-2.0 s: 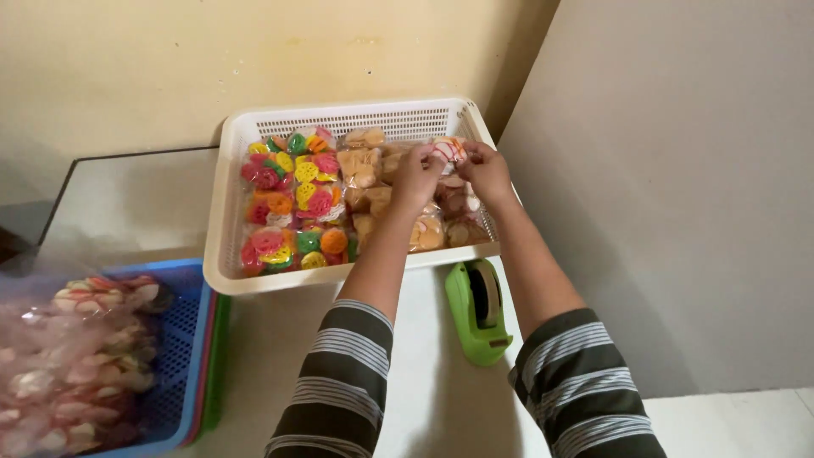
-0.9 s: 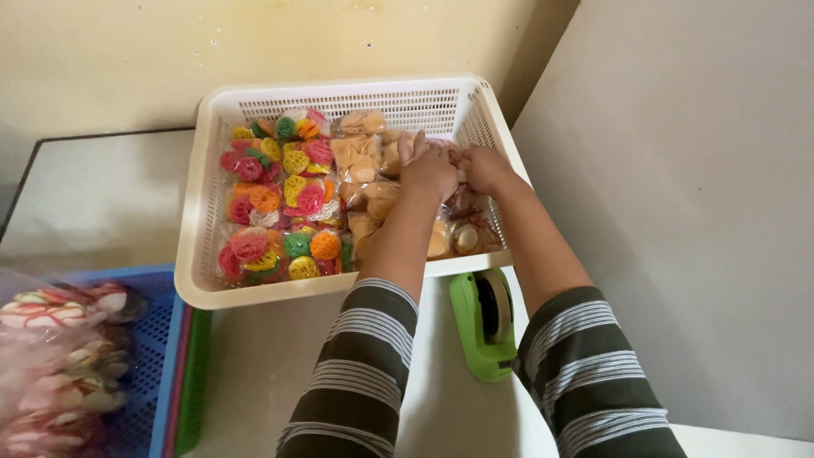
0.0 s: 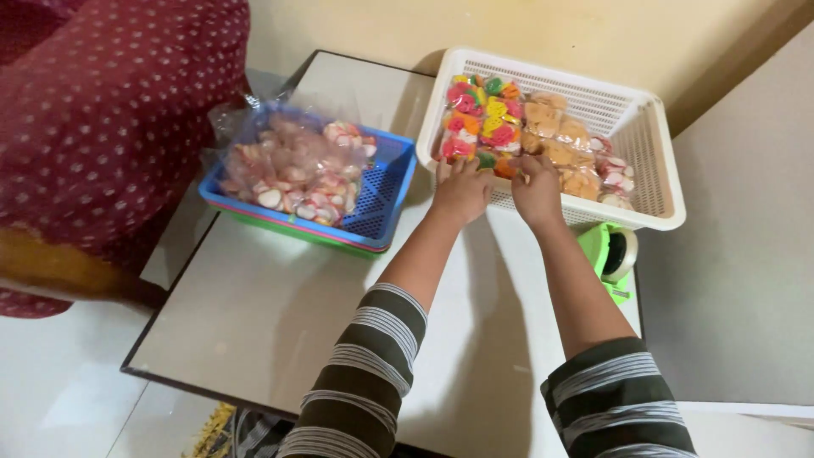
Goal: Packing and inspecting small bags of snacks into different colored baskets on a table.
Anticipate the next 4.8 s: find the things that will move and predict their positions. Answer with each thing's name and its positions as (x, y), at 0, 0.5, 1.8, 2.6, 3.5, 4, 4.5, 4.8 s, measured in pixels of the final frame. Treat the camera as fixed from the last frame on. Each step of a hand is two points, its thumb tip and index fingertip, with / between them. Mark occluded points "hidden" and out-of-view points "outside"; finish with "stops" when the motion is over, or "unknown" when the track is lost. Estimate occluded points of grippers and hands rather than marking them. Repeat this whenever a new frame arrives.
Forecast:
small clear bag of red-rimmed white crackers: (331, 191) (331, 191) (329, 198) (463, 235) (452, 258) stops
left hand: (489, 187)/(489, 177) (316, 165)/(306, 151) (321, 140)/(322, 137) (462, 211)/(460, 204) (448, 230)/(450, 228) (445, 228)/(446, 228) (448, 229)/(450, 221) (449, 239)/(452, 224)
right hand: (517, 174)/(511, 163) (357, 188)/(352, 182) (354, 187)/(361, 170) (490, 210)/(500, 195) (478, 233)/(473, 238) stops

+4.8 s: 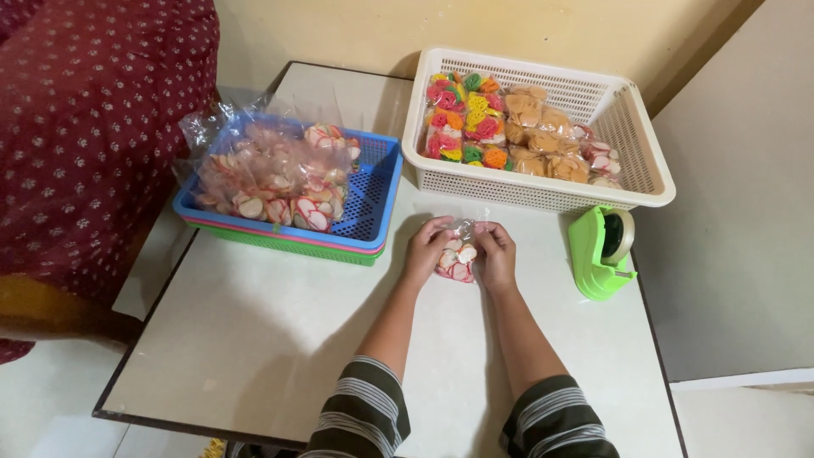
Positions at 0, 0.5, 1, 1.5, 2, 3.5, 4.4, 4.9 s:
left hand: (451, 233)/(453, 217) (448, 230)/(455, 219) (448, 220)/(456, 223) (465, 241)/(467, 235) (460, 232)/(461, 221) (453, 231)/(453, 220) (458, 236)/(458, 222) (453, 236)/(457, 229)
right hand: (476, 227)/(474, 227) (468, 233)/(465, 233) (473, 229)/(472, 237) (479, 225)/(477, 236) (467, 236)/(472, 233) (481, 234)/(475, 217) (465, 239)/(466, 231) (468, 238)/(465, 231)

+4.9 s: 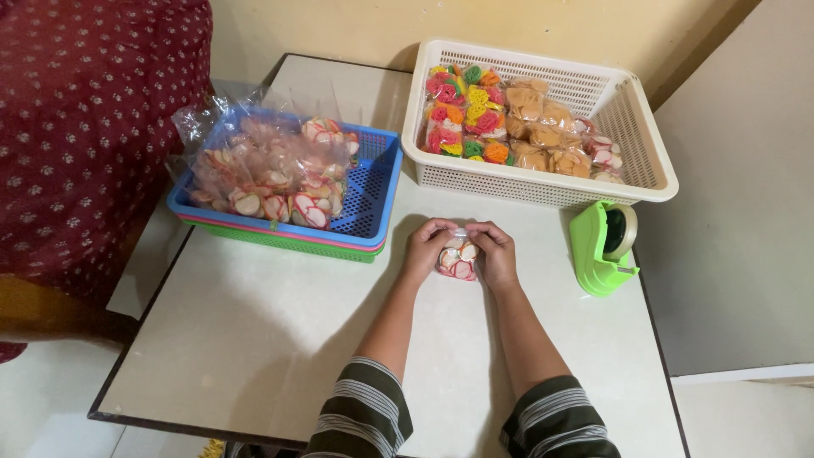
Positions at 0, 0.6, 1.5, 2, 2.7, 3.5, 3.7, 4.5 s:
small clear bag of red-rimmed white crackers: (458, 257) (457, 255) (454, 252) (458, 250) (458, 245) stops
left hand: (452, 232)/(456, 225) (454, 230)/(453, 216) (448, 233)/(454, 226) (449, 239)/(453, 226) (458, 227)/(448, 213) stops
right hand: (467, 234)/(465, 227) (461, 236)/(464, 232) (456, 241)/(458, 230) (461, 237)/(462, 227) (459, 237)/(463, 227) (470, 229)/(471, 224) (472, 228)/(480, 214) (471, 230)/(471, 220)

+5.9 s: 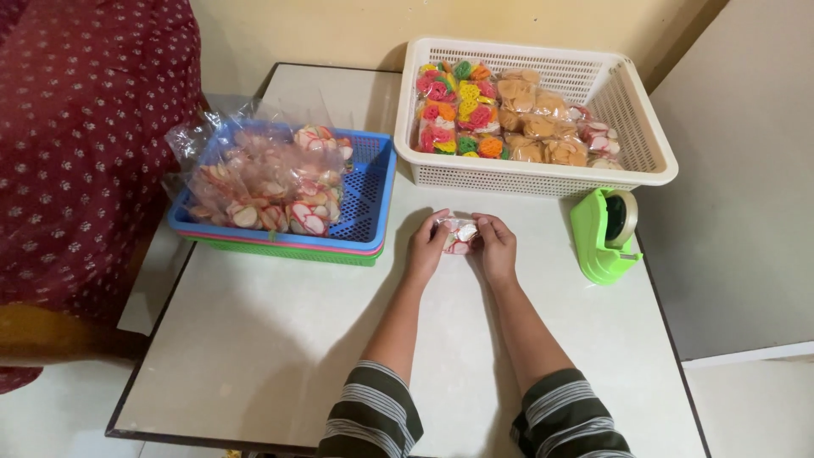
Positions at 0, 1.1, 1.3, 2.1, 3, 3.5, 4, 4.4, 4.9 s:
piece of clear adhesive tape: hidden hidden (617, 245) (624, 261) (465, 225) (446, 224) hidden hidden hidden
left hand: (448, 222)/(447, 208) (444, 225)/(444, 209) (443, 225)/(443, 209) (441, 225)/(442, 210) (443, 221)/(441, 208) (444, 223)/(441, 209) (444, 223)/(442, 209) (433, 217)/(439, 208) (432, 218)/(435, 207)
right hand: (483, 220)/(473, 217) (621, 246)/(633, 245) (620, 247)/(628, 250) (617, 263)/(632, 268) (462, 234)/(471, 206) (454, 231)/(452, 227) (453, 237)/(463, 228) (459, 234)/(461, 232) (450, 224)/(466, 215)

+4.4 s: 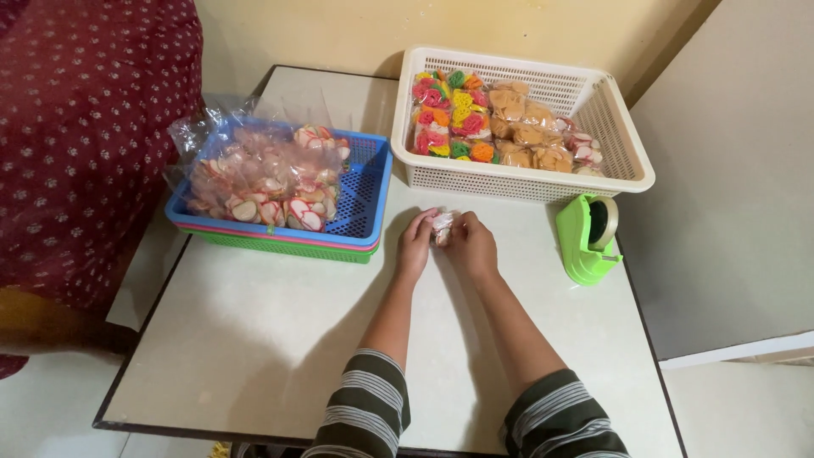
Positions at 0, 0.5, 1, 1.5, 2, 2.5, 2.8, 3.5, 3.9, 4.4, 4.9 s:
small clear bag of red-rimmed white crackers: (441, 228) (452, 223) (450, 235) (450, 237) (456, 234) (454, 231) (452, 229) (455, 229) (458, 232) (449, 238) (452, 243)
left hand: (430, 216)/(435, 207) (429, 216)/(432, 207) (439, 219)/(440, 215) (431, 216)/(431, 218) (457, 230)/(445, 212) (453, 225)/(440, 211) (451, 221)/(436, 207) (452, 224)/(440, 210) (452, 226)/(440, 209) (448, 224)/(431, 204) (442, 220)/(445, 218)
right hand: (455, 232)/(457, 231) (447, 223)/(462, 215) (462, 233)/(470, 213) (475, 221)/(471, 222) (478, 221)/(476, 214) (454, 233)/(465, 216) (456, 228)/(460, 217) (464, 226)/(464, 221) (474, 217)/(466, 221) (463, 227)/(461, 220) (473, 223)/(469, 226)

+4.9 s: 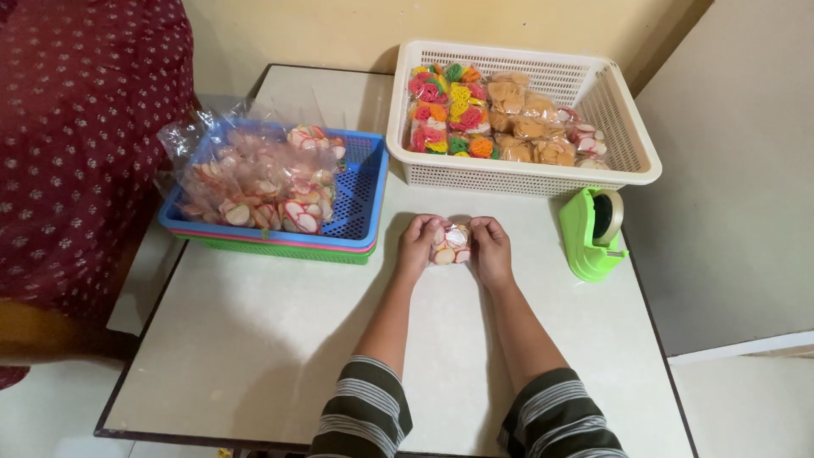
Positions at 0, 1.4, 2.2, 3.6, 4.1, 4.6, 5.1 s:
small clear bag of red-rimmed white crackers: (450, 242) (451, 231) (455, 226) (595, 154) (600, 152) (605, 156) (605, 156)
left hand: (440, 218)/(443, 216) (448, 224)/(436, 206) (445, 222)/(434, 208) (590, 172)/(585, 159) (597, 172)/(588, 161) (577, 201)/(586, 165) (475, 204)/(482, 191)
right hand: (472, 221)/(467, 224) (458, 226)/(464, 207) (455, 231)/(473, 211) (612, 162)/(607, 155) (611, 161)/(607, 153) (607, 169)/(606, 166) (516, 177)/(514, 175)

